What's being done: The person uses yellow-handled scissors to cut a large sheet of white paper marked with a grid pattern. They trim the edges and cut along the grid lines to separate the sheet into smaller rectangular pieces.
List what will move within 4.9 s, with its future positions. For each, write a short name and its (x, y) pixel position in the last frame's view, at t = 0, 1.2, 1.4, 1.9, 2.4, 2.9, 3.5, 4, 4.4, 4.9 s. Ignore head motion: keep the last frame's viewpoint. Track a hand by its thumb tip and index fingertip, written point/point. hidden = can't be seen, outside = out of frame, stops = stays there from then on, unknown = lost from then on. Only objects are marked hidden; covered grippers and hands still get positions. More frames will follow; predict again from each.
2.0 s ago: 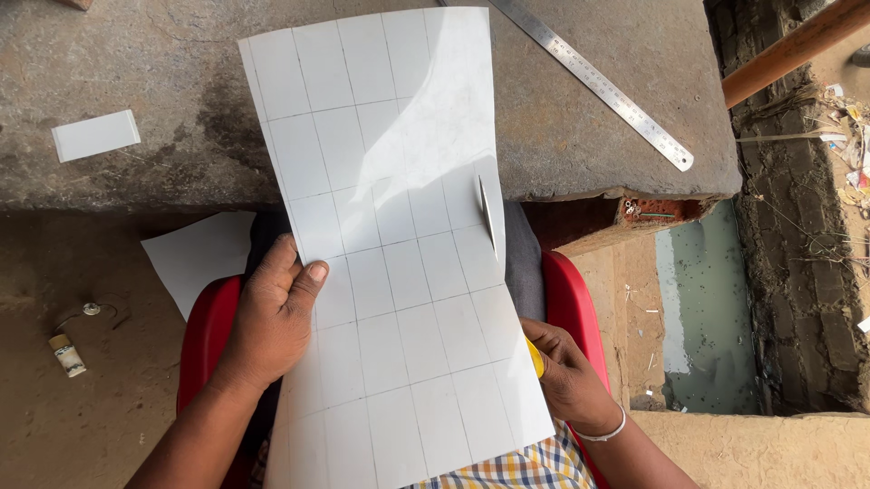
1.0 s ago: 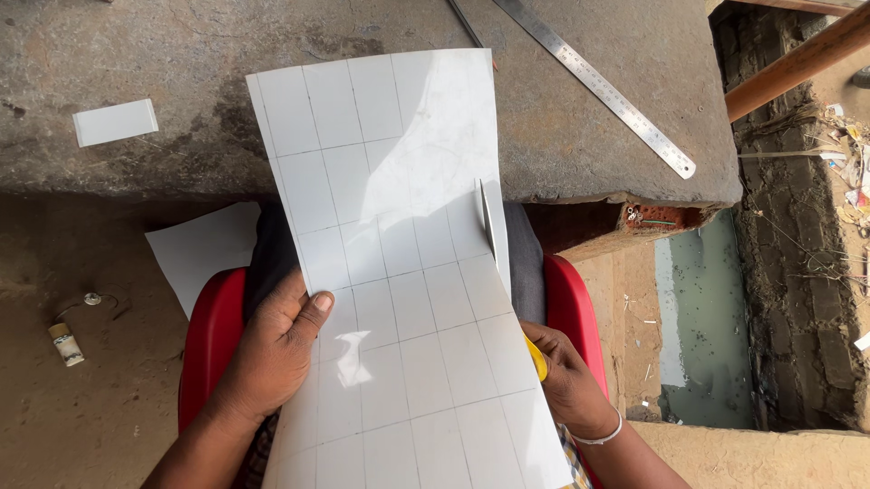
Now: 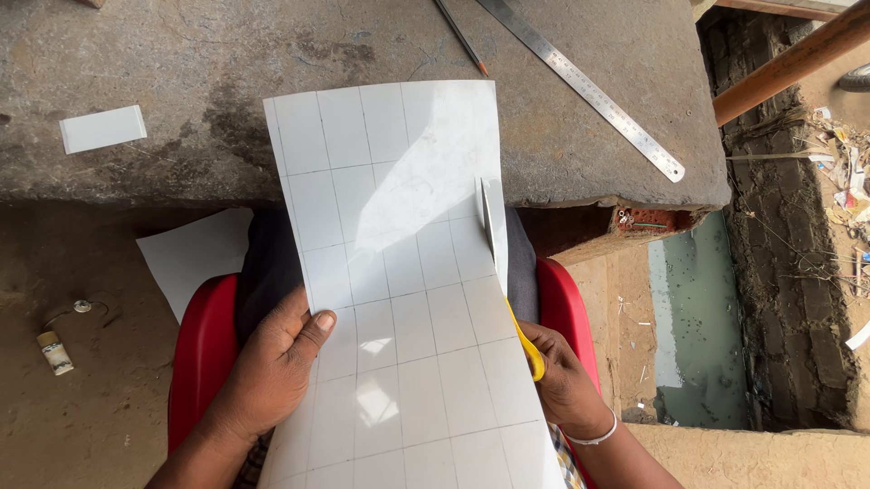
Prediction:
yellow-handled scissors: (503, 288) (496, 286) (492, 284) (486, 288) (496, 279) (494, 280) (497, 265) (497, 247) outside outside
large white gridded paper sheet: (404, 312) (401, 312) (401, 317) (397, 321) (399, 334) (397, 334) (397, 342) (393, 324) (362, 157) (346, 128)
left hand: (327, 312)/(344, 283) (339, 246)/(338, 226) (340, 256)/(342, 229) (333, 260)/(333, 223) (341, 280)/(344, 248) (336, 279)/(339, 244) (343, 290)/(348, 260) (339, 270)/(345, 236) (283, 46)/(281, 18) (288, 12)/outside
right hand: (531, 357)/(490, 329) (505, 351)/(478, 336) (503, 350)/(479, 339) (494, 352)/(478, 356) (501, 342)/(478, 340) (506, 350)/(488, 354) (503, 331)/(478, 328) (497, 303)/(480, 307) (470, 53)/(449, 76) (465, 14)/(451, 28)

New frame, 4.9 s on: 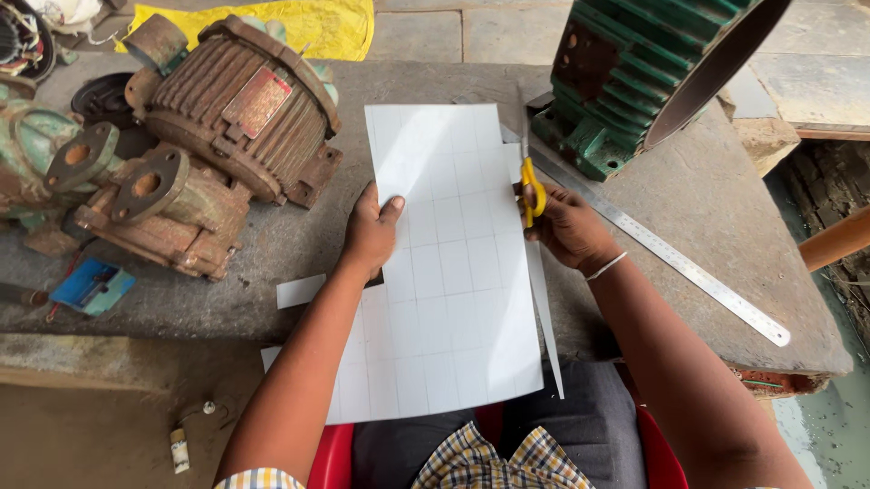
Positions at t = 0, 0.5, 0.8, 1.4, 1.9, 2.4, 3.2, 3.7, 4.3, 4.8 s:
yellow-handled scissors: (526, 160) (607, 182) (615, 198) (655, 294) (658, 323) (493, 453) (474, 442) (473, 442) (481, 442) (473, 430)
large white gridded paper sheet: (438, 272) (425, 182) (431, 186) (428, 257) (434, 252) (449, 245) (463, 274) (460, 275) (462, 272) (469, 285)
left hand: (400, 196)/(394, 178) (349, 136)/(354, 129) (348, 126)/(347, 111) (353, 223)/(342, 210) (352, 333)/(315, 306) (400, 350)/(386, 306) (427, 376)/(406, 324) (425, 376)/(405, 326) (425, 364)/(399, 317) (427, 376)/(398, 327)
right hand: (531, 186)/(520, 194) (593, 228)/(575, 218) (600, 249)/(581, 235) (644, 359)/(622, 331) (652, 397)/(625, 363) outside outside outside outside outside/(485, 486)

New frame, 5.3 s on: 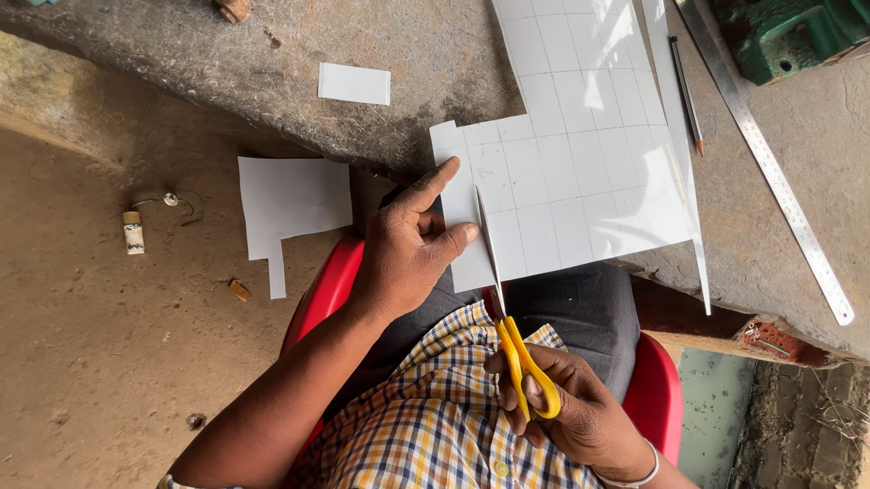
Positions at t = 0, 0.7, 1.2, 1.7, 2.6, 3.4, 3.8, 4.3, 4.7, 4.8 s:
yellow-handled scissors: (503, 307) (500, 298) (501, 298) (495, 271) (523, 286) (670, 321) (677, 316) (662, 315) (667, 299) (667, 295)
large white gridded paper sheet: (571, 147) (579, 155) (580, 154) (576, 156) (593, 129) (589, 124) (453, 112) (483, 94) (457, 79) (474, 84)
short white paper strip: hidden (465, 226) (466, 229) (466, 234) (399, 95) outside stops
left hand: (471, 232)/(454, 162) (469, 226)/(453, 161) (471, 231)/(453, 164) (471, 234)/(456, 168) (401, 90)/outside (486, 201)/(453, 120) (269, 25)/outside (476, 119)/(524, 22) (386, 197)/(439, 162) (388, 175)/(430, 142)
right hand: (529, 375)/(491, 363) (528, 366)/(489, 353) (524, 366)/(487, 354) (522, 337)/(483, 326) (553, 362)/(512, 343) (679, 408)/(627, 361) (681, 395)/(629, 350) (663, 387)/(621, 349) (667, 369)/(624, 333) (661, 364)/(620, 329)

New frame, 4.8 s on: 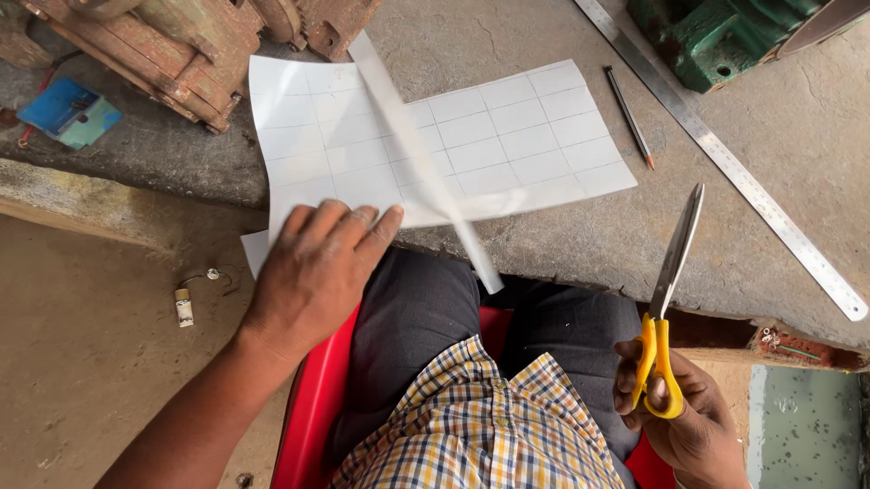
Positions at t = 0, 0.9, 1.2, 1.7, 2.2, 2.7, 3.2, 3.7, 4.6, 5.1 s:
yellow-handled scissors: (658, 310) (692, 276) (650, 192) (669, 288) (581, 352) (556, 317) (557, 320) (559, 322) (555, 320) (543, 319)
large white gridded paper sheet: (421, 152) (445, 205) (446, 207) (446, 195) (426, 179) (400, 187) (402, 188) (401, 191) (393, 196) (366, 166)
left hand: (364, 234)/(394, 203) (343, 256)/(371, 232) (424, 311)/(409, 275) (538, 284)/(537, 274) (529, 236)/(537, 230) (527, 247)/(530, 236) (531, 248)/(533, 240) (531, 250)/(534, 241) (527, 254)/(530, 243) (477, 243)/(473, 232)
right hand: (659, 380)/(622, 349) (678, 339)/(642, 307) (615, 259)/(601, 228) (644, 371)/(620, 330) (603, 425)/(560, 389) (562, 388)/(531, 351) (568, 401)/(531, 354) (574, 403)/(532, 357) (558, 390)/(533, 365) (556, 381)/(526, 362)

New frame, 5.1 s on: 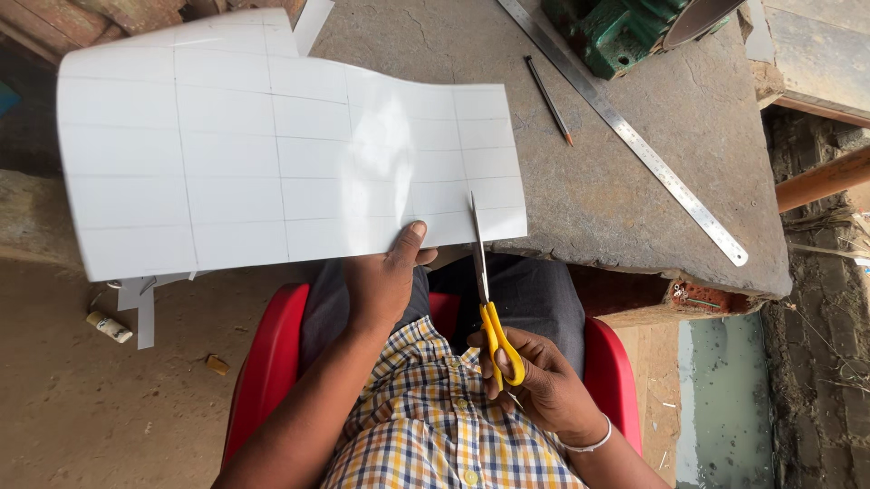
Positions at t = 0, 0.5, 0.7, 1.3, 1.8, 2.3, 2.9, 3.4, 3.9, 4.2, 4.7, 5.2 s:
yellow-handled scissors: (485, 295) (502, 285) (503, 284) (510, 263) (509, 253) (507, 255) (516, 235) (531, 208) (524, 202) (524, 159) (544, 139) (501, 314)
large white gridded paper sheet: (299, 156) (383, 175) (384, 173) (394, 171) (388, 166) (384, 164) (389, 170) (402, 176) (395, 172) (384, 168) (362, 152) (370, 125)
left hand: (417, 227)/(413, 217) (437, 238)/(436, 228) (439, 238)/(434, 226) (441, 237)/(444, 231) (440, 237)/(445, 230) (437, 234)/(444, 231) (441, 242)/(450, 240) (451, 246)/(458, 243) (447, 240)/(455, 239) (446, 234)/(451, 227) (441, 217)/(450, 216) (436, 188)/(438, 169)
right hand: (501, 351)/(473, 338) (513, 348)/(480, 324) (513, 347)/(482, 326) (521, 328)/(483, 306) (518, 319)/(484, 295) (510, 319)/(481, 297) (519, 298)/(487, 276) (536, 275)/(502, 270) (523, 266)/(499, 257) (534, 219)/(503, 216) (519, 200)/(513, 195) (525, 381)/(486, 339)

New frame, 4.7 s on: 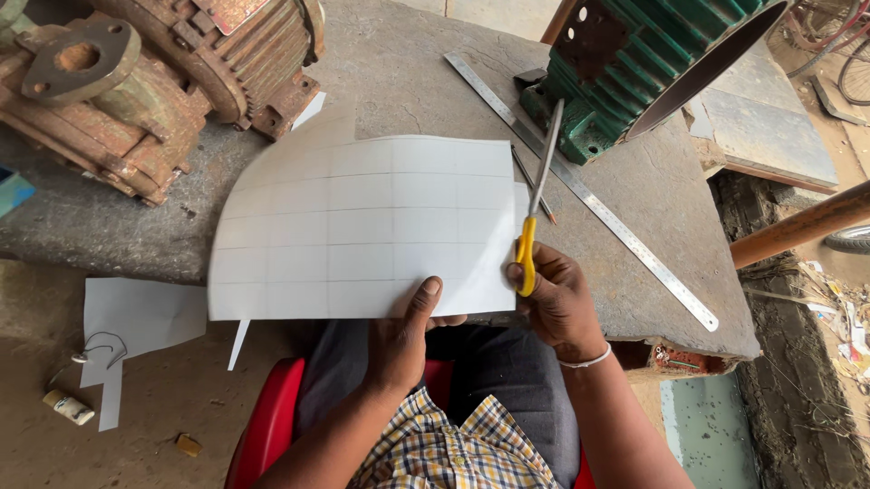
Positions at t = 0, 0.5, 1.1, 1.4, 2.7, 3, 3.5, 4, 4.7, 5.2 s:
yellow-handled scissors: (533, 211) (502, 377) (491, 341) (492, 341) (490, 342) (494, 331) (494, 331) (506, 318) (504, 314) (512, 291)
large white gridded paper sheet: (364, 224) (372, 202) (387, 214) (388, 213) (386, 212) (389, 223) (403, 231) (391, 236) (384, 235) (391, 228)
left hand: (442, 284)/(449, 282) (439, 260)/(439, 241) (462, 274)/(460, 261) (464, 277)/(462, 265) (436, 271)/(442, 264) (436, 286)/(435, 275) (437, 290)/(436, 280) (444, 295)/(439, 281) (445, 298)/(436, 280) (452, 303)/(446, 287)
right hand: (514, 267)/(507, 260) (532, 447)/(487, 402) (504, 414)/(470, 375) (504, 414)/(472, 377) (493, 408)/(472, 382) (502, 395)/(473, 371) (504, 393)/(473, 372) (511, 381)/(479, 358) (508, 372)/(481, 355) (523, 350)/(495, 342)

